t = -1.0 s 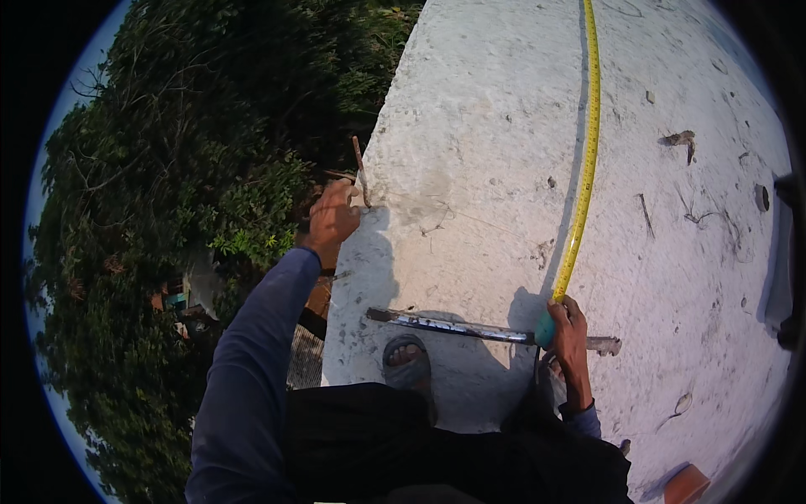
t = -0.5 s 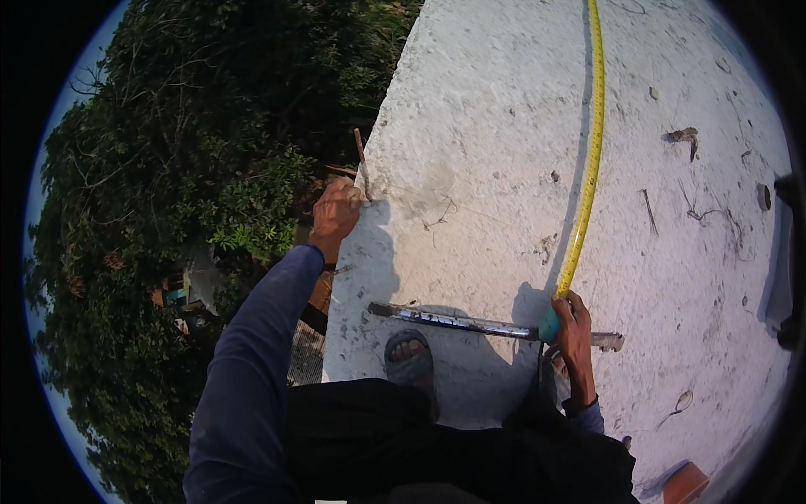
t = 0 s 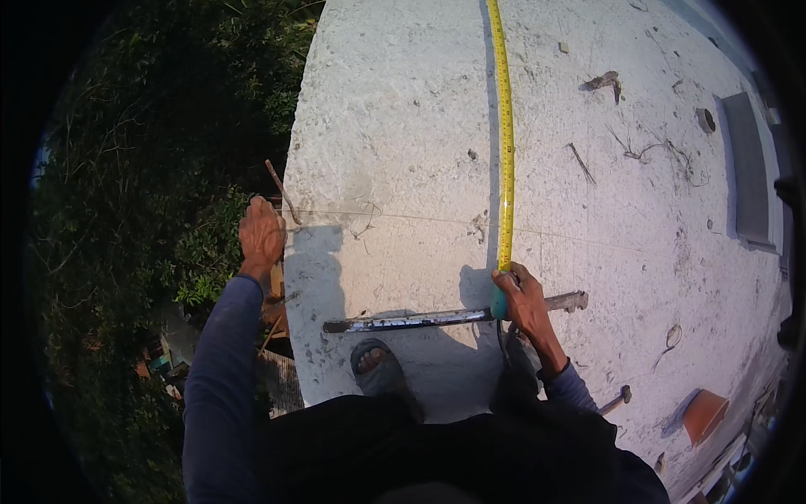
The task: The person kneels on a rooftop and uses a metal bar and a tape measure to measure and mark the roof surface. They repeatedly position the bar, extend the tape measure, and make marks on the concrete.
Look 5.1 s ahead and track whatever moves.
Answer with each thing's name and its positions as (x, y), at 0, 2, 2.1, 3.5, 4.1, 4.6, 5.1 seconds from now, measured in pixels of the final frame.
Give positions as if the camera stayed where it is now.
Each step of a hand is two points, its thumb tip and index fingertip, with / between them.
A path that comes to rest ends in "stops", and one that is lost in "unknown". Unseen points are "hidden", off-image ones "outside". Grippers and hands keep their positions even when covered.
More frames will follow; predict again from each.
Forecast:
teal and pink tape measure with yellow blade: (501, 300) (501, 303) (502, 303) (529, 314) (508, 322) (467, 351) (456, 358)
thin string line: (325, 212) (340, 200) (340, 201) (320, 204) (328, 200) (339, 205) (334, 212)
left hand: (277, 217)/(269, 211) (269, 221)/(258, 212) (269, 222)/(259, 213) (307, 203)/(312, 207) (318, 200)/(321, 205) (323, 198)/(329, 205) (305, 201)/(319, 202)
right hand: (498, 272)/(506, 270) (492, 277)/(506, 283) (492, 278)/(507, 283) (535, 284)/(519, 276) (492, 300)/(490, 284) (454, 357)/(452, 325) (387, 252)/(396, 249)

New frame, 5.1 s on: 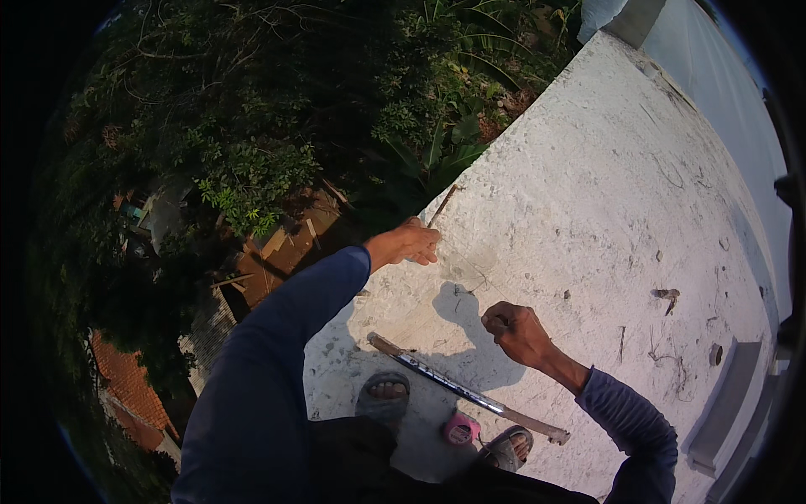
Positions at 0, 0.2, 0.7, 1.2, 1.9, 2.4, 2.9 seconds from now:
thin string line: (443, 257) (448, 254) (432, 246) (434, 231) (420, 226) (429, 230) (443, 228)
left hand: (432, 231)/(435, 239) (438, 234)/(436, 243) (432, 231)/(434, 241) (427, 221)/(432, 220) (424, 228)/(430, 230) (426, 226)/(433, 222) (435, 225)/(436, 224)
right hand: (484, 322)/(485, 323) (462, 244)/(462, 251) (438, 228)/(438, 236) (442, 232)/(442, 241) (422, 224)/(425, 227) (432, 239)/(437, 236) (457, 222)/(451, 227)

